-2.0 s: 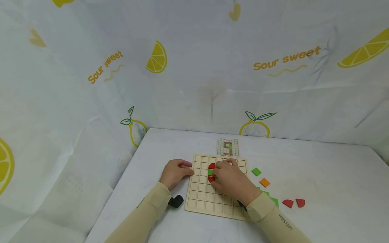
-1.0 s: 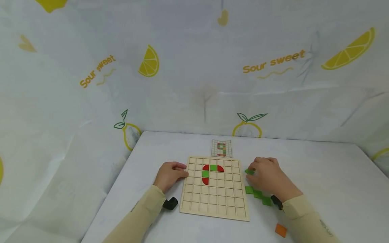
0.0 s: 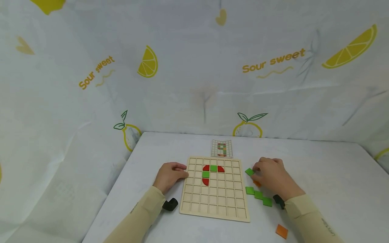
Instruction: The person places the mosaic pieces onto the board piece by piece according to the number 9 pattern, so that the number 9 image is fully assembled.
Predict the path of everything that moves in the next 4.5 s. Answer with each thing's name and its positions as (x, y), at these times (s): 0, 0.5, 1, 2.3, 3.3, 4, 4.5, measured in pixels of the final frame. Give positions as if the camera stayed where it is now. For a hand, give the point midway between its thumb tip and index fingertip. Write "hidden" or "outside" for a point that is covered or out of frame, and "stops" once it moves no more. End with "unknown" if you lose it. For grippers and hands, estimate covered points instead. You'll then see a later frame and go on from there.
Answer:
green square mosaic tile: (250, 172) (250, 172) (252, 172) (222, 173) stops
right hand: (258, 177) (256, 176) (258, 175) (227, 176) stops

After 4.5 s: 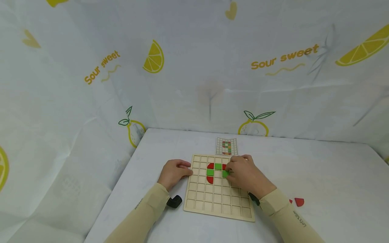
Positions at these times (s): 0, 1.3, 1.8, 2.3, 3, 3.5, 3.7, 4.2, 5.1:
green square mosaic tile: (273, 202) (273, 202) (275, 202) (271, 194) (232, 179) (220, 179) stops
right hand: (232, 176) (283, 208) (283, 207) (280, 199) (240, 183) (228, 182) stops

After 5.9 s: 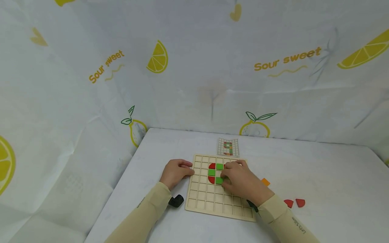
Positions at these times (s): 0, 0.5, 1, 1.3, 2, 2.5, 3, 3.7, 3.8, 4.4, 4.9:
orange square mosaic tile: (266, 182) (266, 182) (266, 182) (266, 182) (265, 182) (261, 180) (245, 177) (233, 178) (232, 179) (229, 182) (228, 182)
right hand: (228, 183) (230, 182) (260, 186) (272, 189) (273, 187) (267, 183) (251, 180) (239, 182) (238, 183) stops

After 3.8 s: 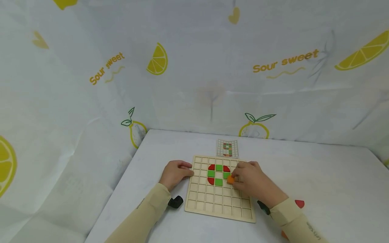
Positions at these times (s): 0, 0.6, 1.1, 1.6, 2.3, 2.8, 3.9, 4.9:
green square mosaic tile: hidden hidden hidden hidden hidden hidden (266, 194) (239, 185)
right hand: (237, 184) (236, 184) (235, 185) (234, 186) (237, 185) (261, 192) (273, 200) (246, 189)

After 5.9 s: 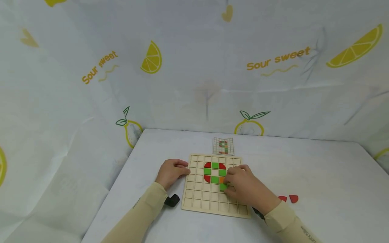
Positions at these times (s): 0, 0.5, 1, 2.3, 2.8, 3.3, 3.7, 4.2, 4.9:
green square mosaic tile: (251, 187) (251, 187) (251, 187) (251, 187) (251, 187) (251, 188) (253, 187) (246, 186) (230, 187)
right hand: (230, 190) (230, 190) (230, 190) (235, 187) (259, 192) (258, 192) (259, 192) (253, 190) (237, 192)

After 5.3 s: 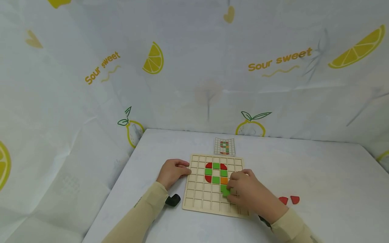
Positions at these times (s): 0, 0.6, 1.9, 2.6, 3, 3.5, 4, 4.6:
red quarter-circle mosaic tile: (295, 200) (295, 200) (295, 200) (295, 200) (295, 200) (295, 200) (297, 199) (271, 191)
right hand: (233, 197) (231, 201) (231, 200) (256, 197) (286, 199) (300, 203) (300, 203) (275, 197)

